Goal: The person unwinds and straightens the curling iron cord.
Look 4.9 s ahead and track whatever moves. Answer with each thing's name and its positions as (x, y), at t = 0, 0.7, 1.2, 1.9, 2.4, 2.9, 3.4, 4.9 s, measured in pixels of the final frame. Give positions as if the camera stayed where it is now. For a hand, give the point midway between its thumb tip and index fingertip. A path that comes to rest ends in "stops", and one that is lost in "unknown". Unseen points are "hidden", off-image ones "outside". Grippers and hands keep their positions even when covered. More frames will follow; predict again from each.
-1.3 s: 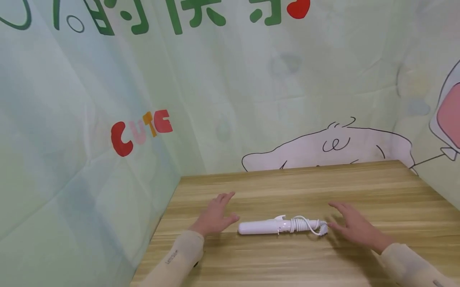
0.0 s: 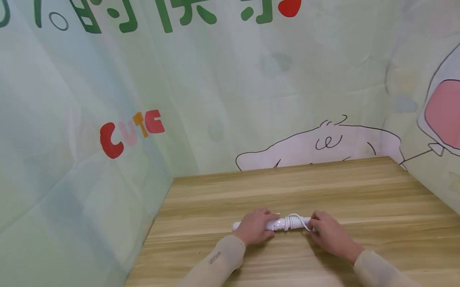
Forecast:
white curling iron with cord: (278, 225) (274, 220) (270, 230) (275, 221) (278, 212) (275, 212) (272, 218) (274, 230)
left hand: (268, 224) (264, 220) (258, 228) (265, 221) (268, 211) (264, 211) (262, 218) (267, 228)
right hand: (299, 230) (291, 232) (296, 224) (307, 225) (284, 228) (269, 223) (280, 220) (292, 232)

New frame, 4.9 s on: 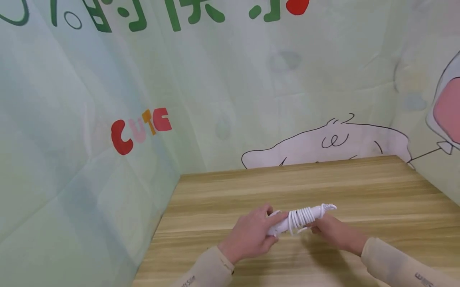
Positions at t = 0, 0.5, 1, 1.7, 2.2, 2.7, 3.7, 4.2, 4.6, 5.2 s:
white curling iron with cord: (281, 226) (280, 222) (280, 222) (283, 231) (287, 239) (282, 232) (280, 224) (277, 223) (278, 227) (281, 245)
left hand: (275, 225) (273, 221) (273, 220) (275, 229) (279, 239) (275, 230) (271, 223) (267, 223) (270, 225) (272, 242)
right hand: (299, 229) (278, 236) (274, 233) (296, 197) (303, 201) (306, 232) (277, 237) (279, 224) (282, 212) (289, 200)

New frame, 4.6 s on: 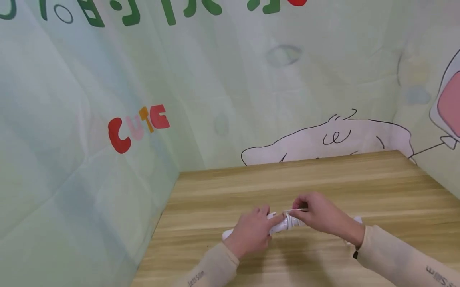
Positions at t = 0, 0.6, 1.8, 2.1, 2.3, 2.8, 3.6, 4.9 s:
white curling iron with cord: (277, 226) (281, 245) (281, 233) (280, 232) (280, 231) (278, 228) (277, 233) (274, 219)
left hand: (269, 224) (271, 241) (273, 232) (271, 230) (270, 230) (268, 228) (269, 232) (264, 217)
right hand: (282, 212) (289, 199) (285, 239) (279, 252) (269, 253) (277, 240) (286, 221) (284, 237)

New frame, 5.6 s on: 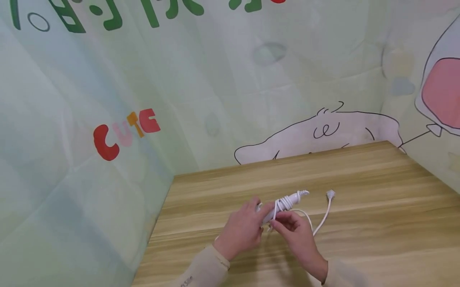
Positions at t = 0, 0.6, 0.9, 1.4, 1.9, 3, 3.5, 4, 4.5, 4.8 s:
white curling iron with cord: (268, 214) (267, 224) (273, 234) (282, 246) (272, 225) (266, 218) (265, 227) (277, 249) (274, 229) (264, 215)
left hand: (259, 215) (256, 225) (261, 233) (269, 242) (261, 224) (257, 216) (256, 226) (265, 244) (264, 227) (256, 214)
right hand: (264, 217) (275, 222) (284, 208) (292, 212) (289, 238) (267, 225) (279, 216) (286, 207) (287, 229) (284, 242)

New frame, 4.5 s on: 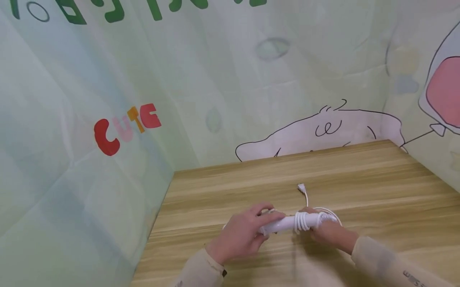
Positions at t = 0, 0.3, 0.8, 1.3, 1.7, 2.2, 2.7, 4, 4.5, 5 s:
white curling iron with cord: (276, 226) (266, 212) (266, 214) (261, 212) (266, 226) (268, 243) (271, 230) (268, 217) (275, 242) (275, 234)
left hand: (266, 224) (259, 211) (259, 211) (253, 211) (256, 223) (259, 242) (262, 229) (257, 216) (264, 239) (269, 231)
right hand: (289, 226) (285, 240) (271, 225) (270, 221) (276, 216) (284, 211) (289, 221) (281, 214) (288, 203) (285, 223)

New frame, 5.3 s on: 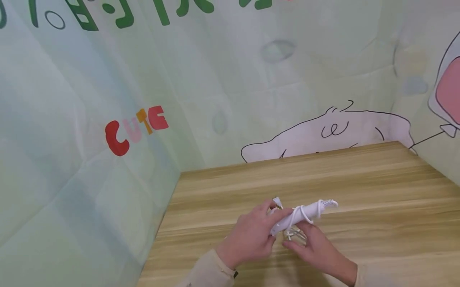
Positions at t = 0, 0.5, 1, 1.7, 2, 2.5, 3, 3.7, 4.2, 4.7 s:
white curling iron with cord: (281, 225) (272, 214) (272, 233) (278, 238) (277, 222) (280, 214) (270, 220) (281, 233) (255, 202) (236, 199)
left hand: (273, 221) (261, 212) (263, 231) (266, 234) (267, 219) (271, 210) (262, 218) (274, 229) (251, 198) (228, 196)
right hand: (274, 228) (280, 225) (287, 210) (304, 208) (305, 218) (283, 225) (292, 218) (305, 213) (294, 245) (305, 222)

